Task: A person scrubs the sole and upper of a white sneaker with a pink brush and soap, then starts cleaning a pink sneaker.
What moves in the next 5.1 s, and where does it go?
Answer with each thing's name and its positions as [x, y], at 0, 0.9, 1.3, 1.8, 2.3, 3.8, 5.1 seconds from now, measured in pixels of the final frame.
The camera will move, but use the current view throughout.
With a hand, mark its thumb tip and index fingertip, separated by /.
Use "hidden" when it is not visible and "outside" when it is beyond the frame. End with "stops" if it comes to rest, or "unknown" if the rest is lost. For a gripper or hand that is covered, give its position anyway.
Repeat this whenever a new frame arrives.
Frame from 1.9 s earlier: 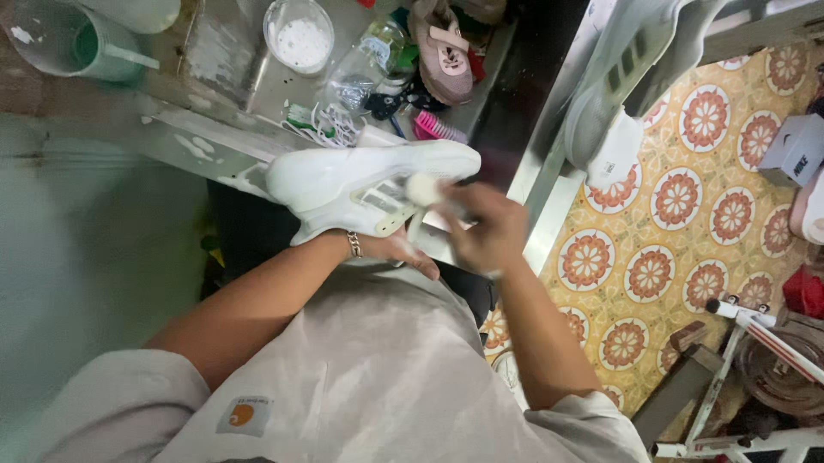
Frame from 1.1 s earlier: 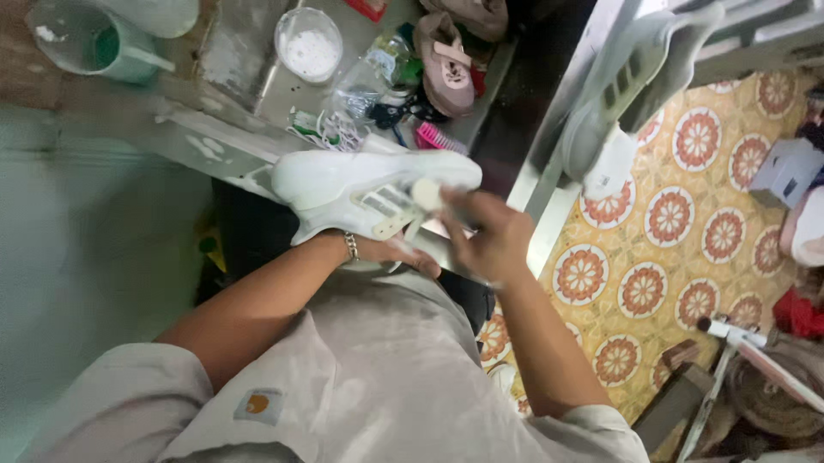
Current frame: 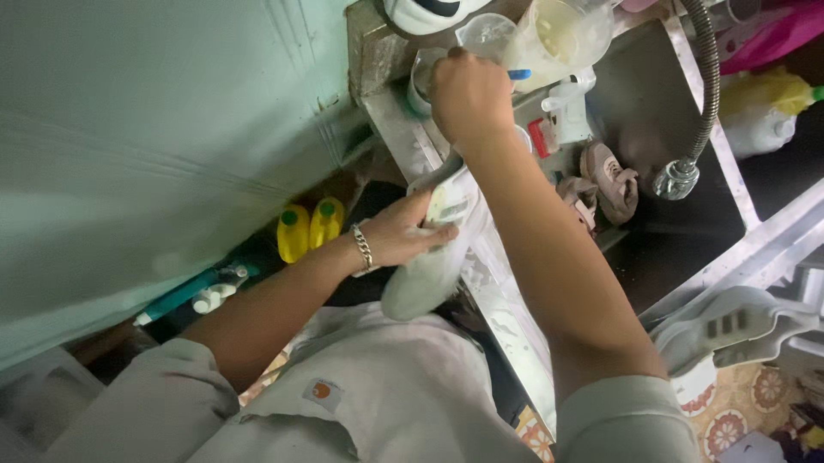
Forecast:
white sneaker with grey stripes: [435, 244] [457, 240] [483, 288] [486, 294] [490, 295] [493, 261] [486, 253]
white-backed brush with dark bristles: hidden [536, 193] [528, 274] [573, 279] [567, 292] [615, 296] [569, 262]
left hand: [457, 230]/[454, 199] [476, 248]/[472, 220] [506, 303]/[515, 270] [508, 307]/[525, 277] [501, 311]/[517, 286] [495, 295]/[527, 283] [484, 302]/[511, 293]
right hand: [457, 88]/[451, 92] [549, 230]/[546, 208] [534, 294]/[549, 281] [558, 302]/[569, 294] [556, 314]/[565, 305] [608, 321]/[622, 313] [585, 262]/[587, 259]

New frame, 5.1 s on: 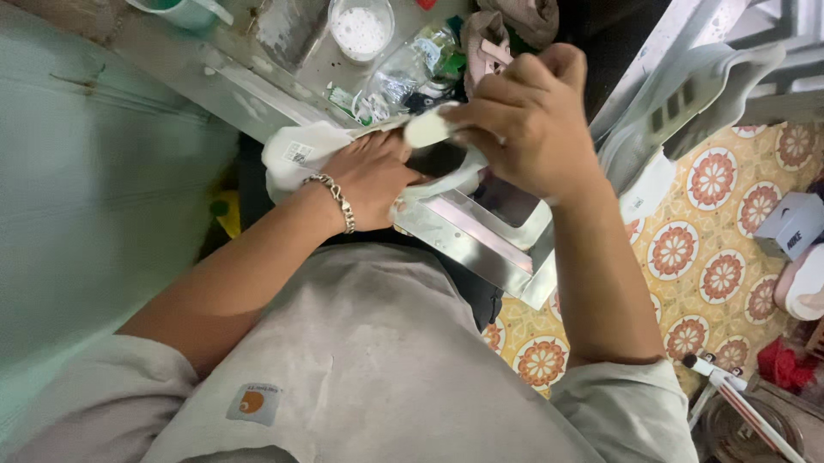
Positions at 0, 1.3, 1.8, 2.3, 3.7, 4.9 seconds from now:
white sneaker with grey stripes: [373, 157] [375, 159] [391, 125] [392, 113] [424, 225] [407, 220]
white-backed brush with dark bristles: [429, 129] [439, 130] [378, 194] [368, 225] [462, 170] [395, 231]
left hand: [394, 211]/[423, 186] [330, 156]/[307, 140] [385, 216]/[375, 208] [384, 215]/[387, 196] [378, 248]/[393, 156] [374, 235]/[388, 175]
right hand: [447, 119]/[445, 114] [453, 151]/[457, 133] [393, 209]/[396, 192] [402, 226]/[404, 213] [460, 216]/[483, 166] [415, 254]/[401, 235]

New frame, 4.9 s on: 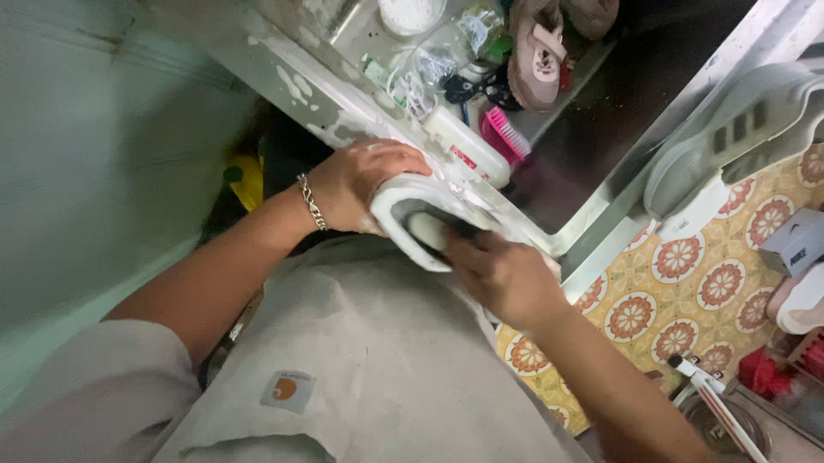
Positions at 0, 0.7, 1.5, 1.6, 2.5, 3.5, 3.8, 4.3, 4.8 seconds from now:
white sneaker with grey stripes: [444, 221] [437, 220] [388, 181] [386, 175] [430, 184] [454, 200] [453, 200] [449, 199] [445, 186]
white-backed brush with dark bristles: [430, 231] [442, 225] [456, 42] [409, 27] [432, 175] [444, 207] [432, 209] [444, 197] [425, 183]
left hand: [407, 233]/[430, 172] [398, 230]/[421, 171] [332, 192]/[336, 111] [335, 191]/[331, 114] [390, 202]/[396, 124] [419, 221]/[434, 151] stops
right hand: [449, 258]/[436, 236] [462, 253]/[444, 228] [472, 70]/[472, 48] [432, 35]/[436, 27] [481, 194]/[472, 166] [464, 231]/[456, 220] [446, 228]/[448, 222] [461, 227]/[464, 217] [446, 217]/[448, 206]

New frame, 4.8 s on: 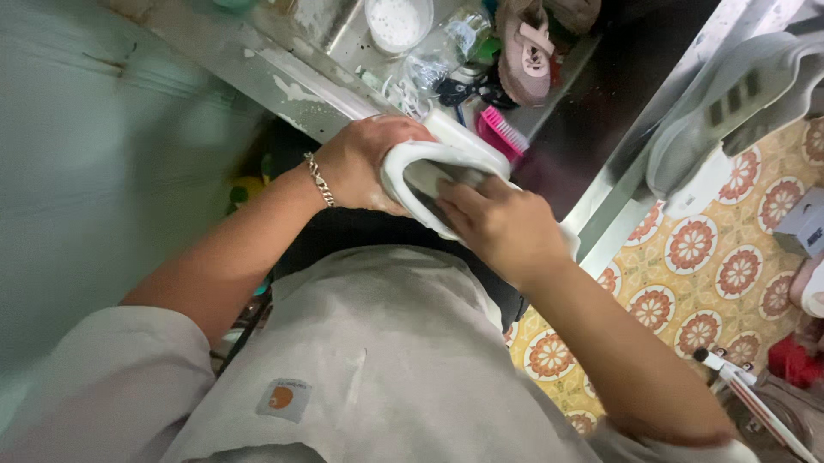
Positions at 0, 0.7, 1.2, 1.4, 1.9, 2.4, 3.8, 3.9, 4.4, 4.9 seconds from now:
white sneaker with grey stripes: [448, 180] [450, 190] [455, 199] [446, 184] [429, 186] [390, 174] [394, 168] [398, 170] [373, 157] [379, 152]
white-backed brush with dark bristles: [427, 180] [439, 184] [456, 218] [423, 189] [549, 110] [465, 113] stops
left hand: [421, 218]/[430, 149] [419, 217]/[431, 146] [418, 217]/[431, 149] [411, 218]/[430, 149] [374, 205]/[377, 130] [348, 190]/[338, 115] [349, 179]/[347, 118] [350, 177]/[348, 115] [317, 177]/[306, 95] [321, 185]/[300, 94]
right hand: [452, 212]/[452, 201] [465, 214]/[463, 207] [473, 240]/[472, 230] [432, 210]/[432, 201] [555, 137]/[561, 124] [486, 134]/[487, 136] [461, 58]/[462, 55] [434, 46]/[434, 43] outside outside

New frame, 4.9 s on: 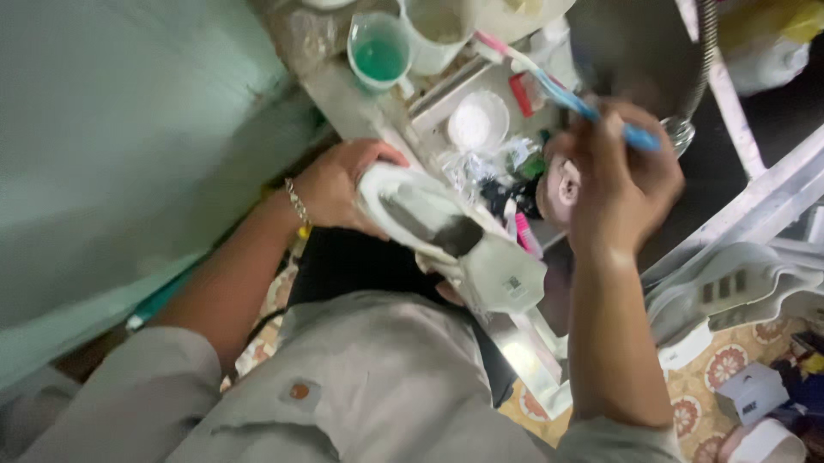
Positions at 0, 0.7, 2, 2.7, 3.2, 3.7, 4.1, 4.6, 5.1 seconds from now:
white sneaker with grey stripes: [448, 234] [434, 220] [452, 226] [456, 225] [438, 213] [440, 212] [442, 216] [457, 224] [456, 223]
blue and pink toothbrush: [564, 95] [434, 238] hidden [506, 51] [445, 217] [432, 229] [450, 241] [451, 10] [468, 96]
right hand: [600, 121]/[596, 119] [467, 252]/[456, 247] [483, 41]/[477, 40] [536, 67]/[556, 107] [470, 239]/[464, 230] [461, 249]/[457, 250] [484, 253]/[472, 248] [493, 47]/[489, 51] [469, 30]/[460, 35]

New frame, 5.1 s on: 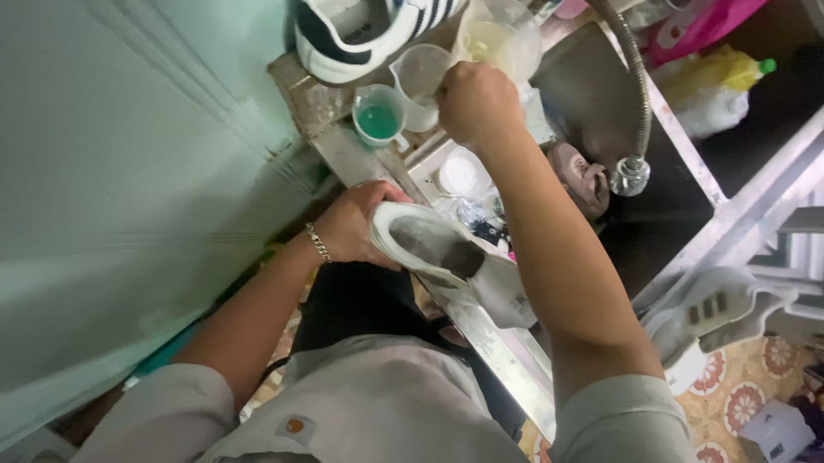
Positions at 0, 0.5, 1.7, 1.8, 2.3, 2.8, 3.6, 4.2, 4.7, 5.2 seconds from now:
white sneaker with grey stripes: [453, 257] [450, 254] [441, 247] [439, 251] [452, 254] [454, 255] [440, 245] [439, 243] [456, 260] [454, 256]
blue and pink toothbrush: [456, 146] [481, 231] [431, 251] [448, 242] [464, 192] [481, 138] [448, 228] [435, 258] [510, 191] hidden
right hand: [453, 96]/[446, 99] [504, 244]/[502, 244] [455, 259]/[450, 254] [470, 254]/[466, 249] [464, 92]/[459, 93] [505, 140]/[504, 155] [492, 239]/[472, 233] [453, 259]/[451, 269] [532, 197]/[526, 220] [441, 89]/[456, 105]

